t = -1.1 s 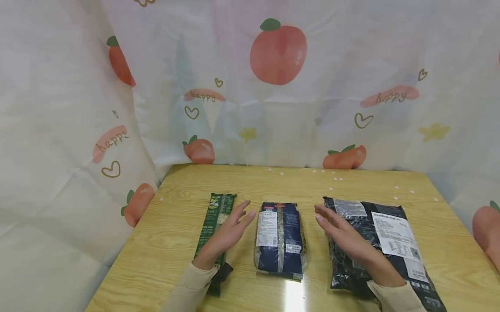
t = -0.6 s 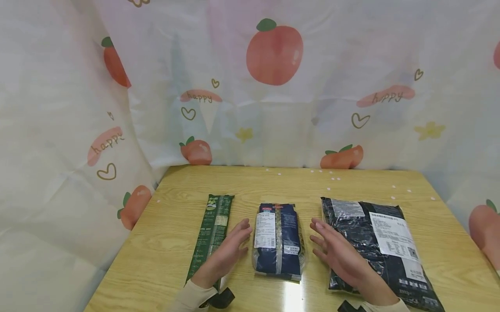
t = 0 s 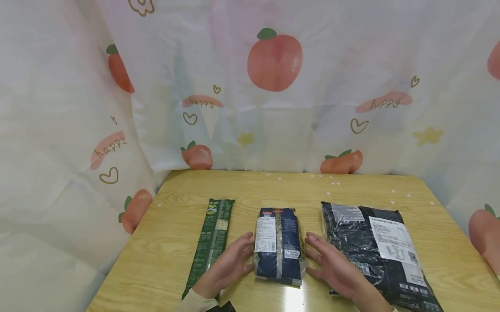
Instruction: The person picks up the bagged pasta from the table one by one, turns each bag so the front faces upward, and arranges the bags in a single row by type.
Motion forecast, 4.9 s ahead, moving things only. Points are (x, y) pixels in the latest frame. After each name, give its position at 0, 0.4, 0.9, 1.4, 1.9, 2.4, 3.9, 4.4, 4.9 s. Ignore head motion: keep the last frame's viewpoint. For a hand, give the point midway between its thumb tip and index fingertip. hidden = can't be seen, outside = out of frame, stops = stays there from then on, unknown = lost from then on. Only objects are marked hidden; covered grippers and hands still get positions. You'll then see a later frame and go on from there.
blue Agnesi pasta bag: (278, 245) (278, 245) (279, 242) (280, 241) (282, 243) (283, 244) (289, 242) stops
left hand: (260, 235) (265, 236) (268, 233) (267, 232) (267, 233) (267, 233) (274, 239) (279, 240) (281, 244)
right hand: (317, 234) (316, 236) (314, 234) (309, 235) (310, 241) (309, 239) (318, 232) (317, 229) (314, 229)

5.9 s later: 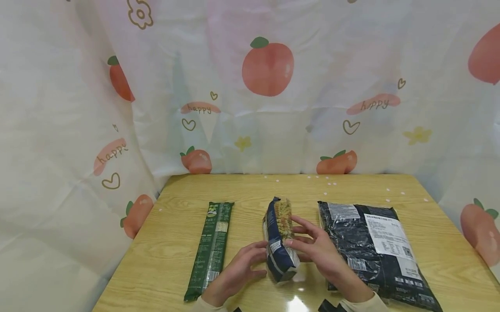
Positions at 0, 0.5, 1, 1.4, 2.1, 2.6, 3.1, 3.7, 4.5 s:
blue Agnesi pasta bag: (280, 240) (273, 240) (268, 240) (265, 240) (258, 240) (256, 243) (256, 244) (258, 243) (262, 246)
left hand: (276, 245) (271, 245) (264, 242) (264, 242) (264, 244) (265, 247) (262, 249) (262, 248) (266, 254)
right hand: (297, 227) (290, 229) (285, 234) (279, 239) (269, 250) (279, 244) (292, 241) (292, 243) (291, 238)

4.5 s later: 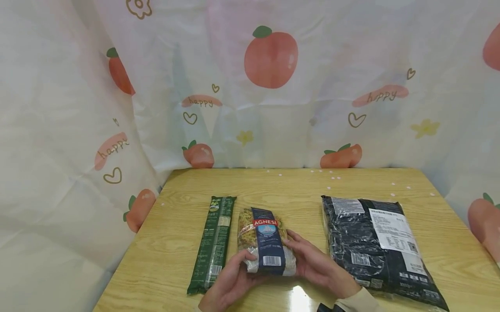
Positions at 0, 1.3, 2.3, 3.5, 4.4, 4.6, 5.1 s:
blue Agnesi pasta bag: (265, 241) (273, 244) (278, 228) (282, 207) stops
left hand: (269, 249) (265, 246) (272, 230) (275, 209) stops
right hand: (294, 233) (303, 235) (306, 223) (307, 203) stops

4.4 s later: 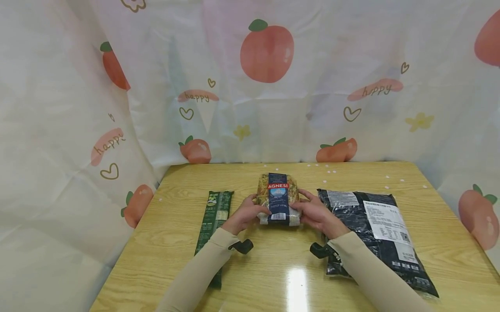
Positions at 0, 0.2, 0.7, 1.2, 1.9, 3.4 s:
left hand: (272, 202) (272, 202) (272, 202) (272, 200) (269, 196) (295, 223)
right hand: (303, 195) (303, 196) (302, 195) (305, 195) (313, 195) (377, 210)

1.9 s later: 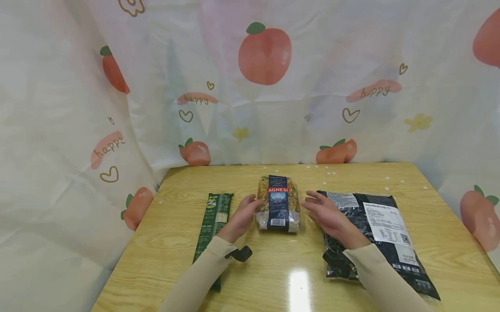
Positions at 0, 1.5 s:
left hand: (268, 198) (295, 225)
right hand: (313, 197) (377, 212)

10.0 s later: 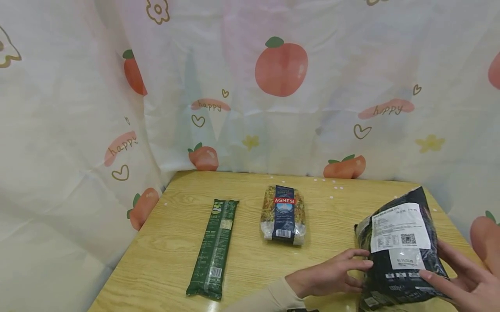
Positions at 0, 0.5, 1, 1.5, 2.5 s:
large black pasta bag: (399, 249) (388, 242) (369, 242) (351, 244) (349, 255)
left hand: (378, 257) (374, 252) (364, 254) (350, 254) (352, 266)

